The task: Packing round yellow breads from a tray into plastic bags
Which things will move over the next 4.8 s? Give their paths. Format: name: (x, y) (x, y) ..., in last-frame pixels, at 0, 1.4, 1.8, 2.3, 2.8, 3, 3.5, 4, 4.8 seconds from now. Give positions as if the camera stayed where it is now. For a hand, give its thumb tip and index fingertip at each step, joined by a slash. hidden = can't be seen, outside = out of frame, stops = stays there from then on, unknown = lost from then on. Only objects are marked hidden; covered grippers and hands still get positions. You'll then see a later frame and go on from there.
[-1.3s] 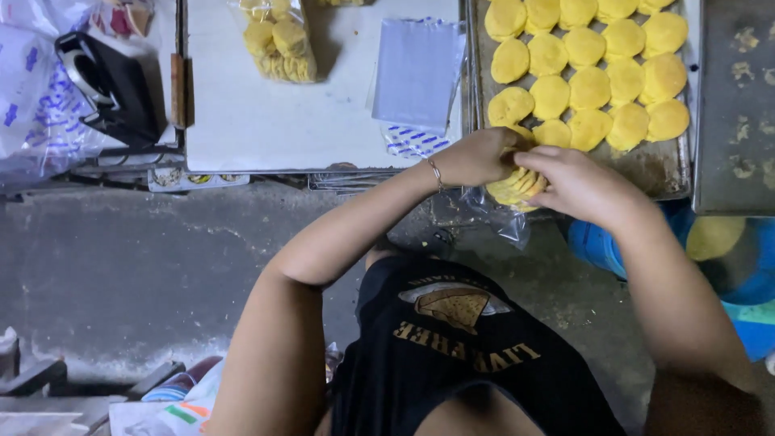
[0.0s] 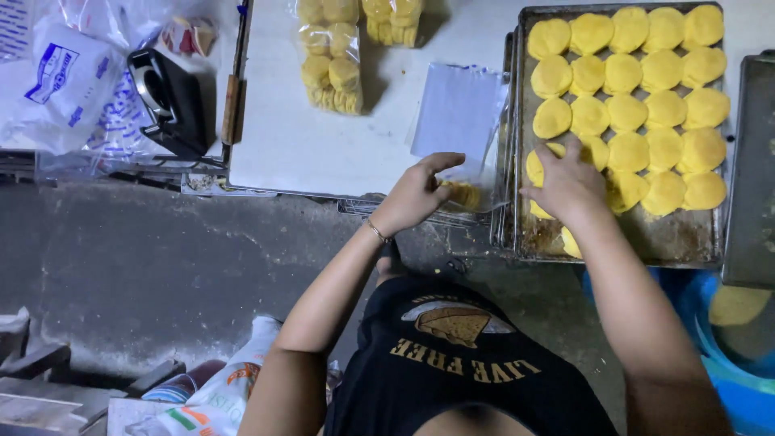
clear plastic bread bag: (463, 194) (366, 147) (344, 121) (346, 111) (333, 116) stops
clear plastic bread bag: hidden hidden hidden hidden (454, 110) (452, 180) (453, 257) (464, 281) (453, 285)
round yellow bread with browned underside: hidden (578, 237) (578, 237) (578, 237) (578, 237) (578, 237) (580, 243) (550, 236) (550, 236)
stack of round yellow breads: hidden hidden hidden hidden hidden hidden (702, 197) (702, 197) (670, 188)
bunch of round yellow breads: (551, 163) (358, 145) (333, 112) hidden hidden hidden hidden hidden hidden
left hand: (445, 190)/(464, 157) (350, 139)/(354, 126) (329, 120)/(327, 117) (362, 113)/(356, 85) (459, 147)/(456, 142) (453, 168)/(455, 167) (438, 246)/(447, 243) (432, 275)/(445, 268) (420, 277)/(434, 273)
right hand: (520, 195)/(536, 153) (366, 137)/(372, 138) (348, 105)/(342, 102) (524, 171)/(524, 167) (456, 142)/(456, 117) (465, 164)/(463, 162) (551, 259)/(571, 230) (612, 228)/(620, 209) (667, 200)/(697, 180)

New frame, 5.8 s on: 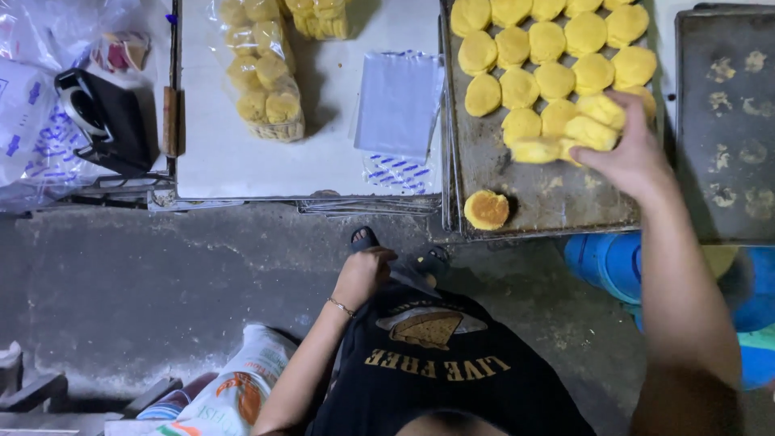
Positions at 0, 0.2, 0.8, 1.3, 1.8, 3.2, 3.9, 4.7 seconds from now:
clear plastic bread bag: (412, 277) (414, 277) (421, 270) (466, 227) (478, 217) (491, 211) (500, 205) (501, 208)
round yellow bread with browned underside: (487, 210) (487, 210) (484, 223) (476, 230) (485, 213) hidden hidden hidden
stack of round yellow breads: (593, 127) (596, 153) (489, 209) (496, 199) (491, 200) (490, 214) stops
bunch of round yellow breads: hidden hidden hidden hidden (523, 129) (523, 129) (516, 123) (507, 126)
left hand: (380, 266)/(395, 259) (380, 267)/(396, 259) (403, 258)/(421, 247) (463, 221)/(477, 199) (480, 205)/(498, 184) (477, 223)/(495, 169) (475, 223)/(499, 173) (476, 221)/(499, 174)
right hand: (574, 161)/(600, 105) (580, 180)/(592, 142) (484, 231)/(486, 202) (499, 236)/(497, 182) (503, 222)/(480, 192) (531, 147)/(499, 126) (533, 158)/(498, 125) (503, 159)/(499, 117)

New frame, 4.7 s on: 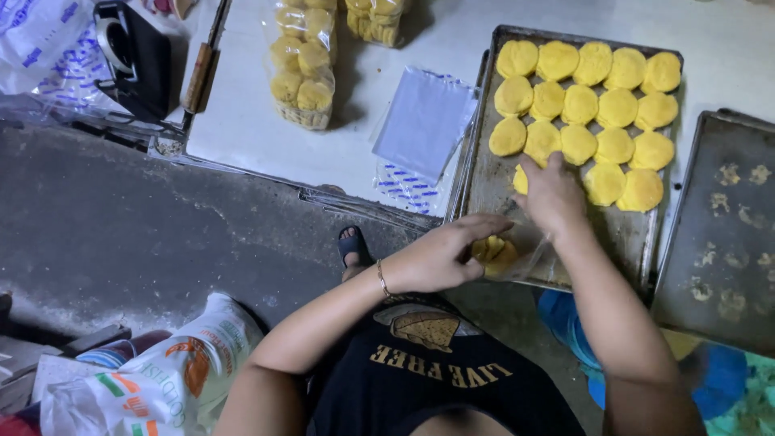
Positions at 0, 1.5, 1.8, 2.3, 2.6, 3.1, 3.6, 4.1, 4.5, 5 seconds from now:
clear plastic bread bag: (503, 254) (321, 156) (337, 143) (316, 142) (297, 129) (284, 133) stops
clear plastic bread bag: hidden hidden hidden hidden hidden (432, 125) (474, 258) (465, 271) (465, 268) (451, 254)
round yellow bread with browned underside: (568, 231) (568, 231) (568, 231) (568, 231) (568, 231) (568, 231) (568, 231) (530, 227) stops
stack of round yellow breads: hidden hidden hidden hidden hidden hidden (639, 193) (639, 193) (629, 194) (672, 203)
bunch of round yellow breads: (528, 179) (256, 140) (274, 116) (254, 99) hidden hidden hidden hidden hidden hidden
left hand: (479, 263)/(511, 224) (293, 132)/(296, 135) (303, 135)/(299, 132) (290, 124)/(286, 119) (297, 112)/(285, 91) (431, 153)/(429, 152) (447, 227)/(439, 247) (440, 252)/(451, 244) (434, 253)/(447, 247) (417, 231)/(436, 229)
right hand: (512, 204)/(519, 163) (311, 140)/(313, 136) (339, 115)/(352, 95) (325, 97)/(329, 92) (407, 136)/(407, 123) (427, 160)/(437, 125) (507, 254)/(507, 261) (523, 237)/(545, 225) (609, 214)/(625, 179) (671, 206)/(680, 181)

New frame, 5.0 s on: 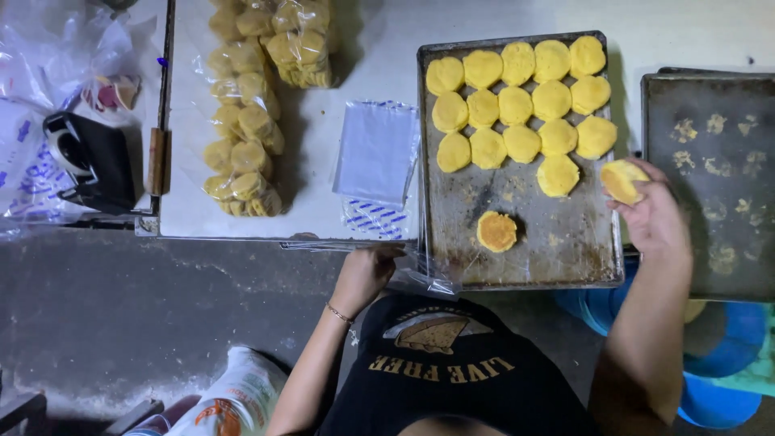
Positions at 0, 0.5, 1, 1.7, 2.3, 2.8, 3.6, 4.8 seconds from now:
clear plastic bread bag: (426, 276) (418, 266) (457, 277) (476, 272) (471, 217) (459, 225) (467, 235) (356, 176)
round yellow bread with browned underside: (496, 231) (496, 231) (496, 231) (478, 252) hidden hidden hidden hidden
stack of round yellow breads: (624, 182) (593, 159) (604, 139) (477, 240) (464, 206) (457, 231) (464, 241) hidden
bunch of round yellow breads: hidden hidden hidden (471, 150) (471, 150) (471, 150) (512, 141) (357, 176)
left hand: (388, 261)/(406, 255) (388, 249)/(405, 250) (420, 270)/(444, 267) (464, 254)/(482, 226) (493, 262)/(513, 208) (440, 237)/(459, 198) (442, 218)/(467, 194) (345, 161)/(348, 158)
right hand: (623, 185)/(627, 158) (581, 170)/(601, 138) (568, 155)/(604, 124) (494, 265)/(468, 244) (487, 254)/(466, 241) (479, 197)/(458, 184) (510, 151)/(533, 100) (362, 163)/(360, 161)

